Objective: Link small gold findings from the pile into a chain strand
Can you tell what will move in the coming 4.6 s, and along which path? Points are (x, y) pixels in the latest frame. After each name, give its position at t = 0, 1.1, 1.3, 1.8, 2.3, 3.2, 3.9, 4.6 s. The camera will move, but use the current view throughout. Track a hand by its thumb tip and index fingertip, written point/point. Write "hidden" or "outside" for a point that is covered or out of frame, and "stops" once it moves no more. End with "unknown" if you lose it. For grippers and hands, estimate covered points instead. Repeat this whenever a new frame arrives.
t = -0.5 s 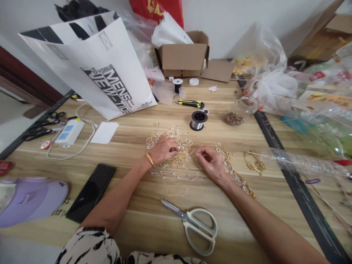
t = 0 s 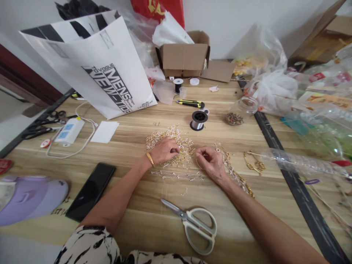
left hand: (179, 153)/(178, 155) (180, 151)/(179, 154) (180, 150)/(178, 154) (179, 150)/(178, 152) (179, 149)/(181, 151) (170, 157)/(170, 161) (168, 159)/(167, 163) (169, 158)/(167, 163)

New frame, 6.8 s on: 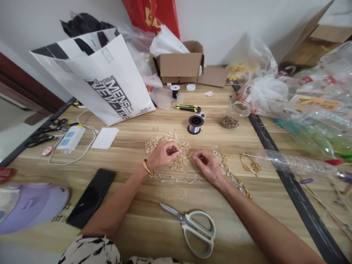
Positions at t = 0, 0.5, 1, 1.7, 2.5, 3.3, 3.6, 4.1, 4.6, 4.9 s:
left hand: (179, 154)/(178, 155) (188, 157)/(186, 154) (189, 159)/(189, 158) stops

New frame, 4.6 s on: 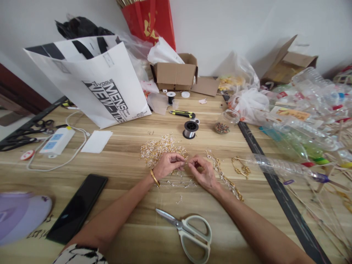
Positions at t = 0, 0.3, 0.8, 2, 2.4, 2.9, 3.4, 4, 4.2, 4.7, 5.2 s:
thin thread with gold findings: (186, 164) (186, 164) (186, 165) (190, 166) (191, 170) (192, 171) (193, 171) (193, 173) (193, 173) (194, 172) (191, 167)
left hand: (186, 165)/(186, 163) (186, 165)/(186, 163) (188, 167)/(187, 165) (186, 165)/(185, 167) (186, 168)/(185, 169) (191, 166)/(189, 168) (191, 165)/(194, 167) (194, 163)/(189, 162) (193, 162)/(189, 162) (188, 160)/(188, 162) (190, 155)/(188, 153)
right hand: (189, 164)/(188, 167) (189, 165)/(188, 167) (189, 165)/(188, 166) (196, 158)/(193, 161) (203, 152)/(194, 157) (194, 168)/(193, 165) (199, 167)/(199, 169) (203, 169)/(203, 171) (203, 169)/(203, 171) (202, 168)/(202, 170) (194, 162)/(194, 163)

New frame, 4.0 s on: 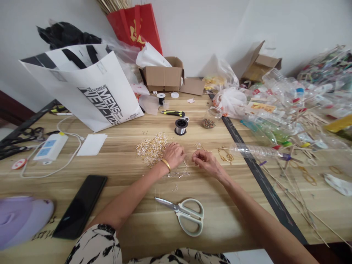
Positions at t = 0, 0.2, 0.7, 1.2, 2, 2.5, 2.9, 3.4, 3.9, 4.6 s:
thin thread with gold findings: (185, 164) (186, 163) (186, 163) (183, 159) (179, 152) (178, 152) (181, 158) (180, 159) stops
left hand: (186, 155)/(182, 156) (185, 155)/(182, 155) (181, 153)/(181, 155) (181, 148)/(179, 147) (182, 141)/(181, 140) (177, 144)/(176, 142) (184, 158)/(184, 156) stops
right hand: (193, 159)/(194, 161) (194, 159)/(194, 161) (193, 159)/(193, 161) (186, 154)/(186, 155) (182, 149)/(180, 148) (182, 151)/(182, 153) (183, 154)/(182, 155) (182, 155)/(181, 156) (182, 156)/(182, 158) (181, 159)/(183, 162)

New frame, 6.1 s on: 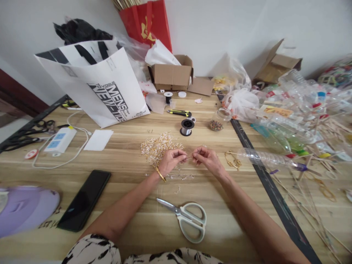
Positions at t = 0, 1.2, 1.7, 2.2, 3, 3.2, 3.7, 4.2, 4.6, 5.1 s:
thin beaded chain strand: (174, 177) (189, 177) (191, 174) (183, 175) stops
left hand: (188, 157)/(188, 157) (190, 176)/(189, 175) (192, 176)/(191, 177) (188, 167)/(187, 168) (187, 167)/(188, 164) (187, 166)/(188, 163) (187, 165)/(188, 163) (187, 166)/(188, 163) (187, 166)/(188, 164) (189, 167)/(189, 166)
right hand: (193, 154)/(194, 155) (195, 169)/(194, 170) (194, 168)/(195, 169) (194, 168)/(194, 169) stops

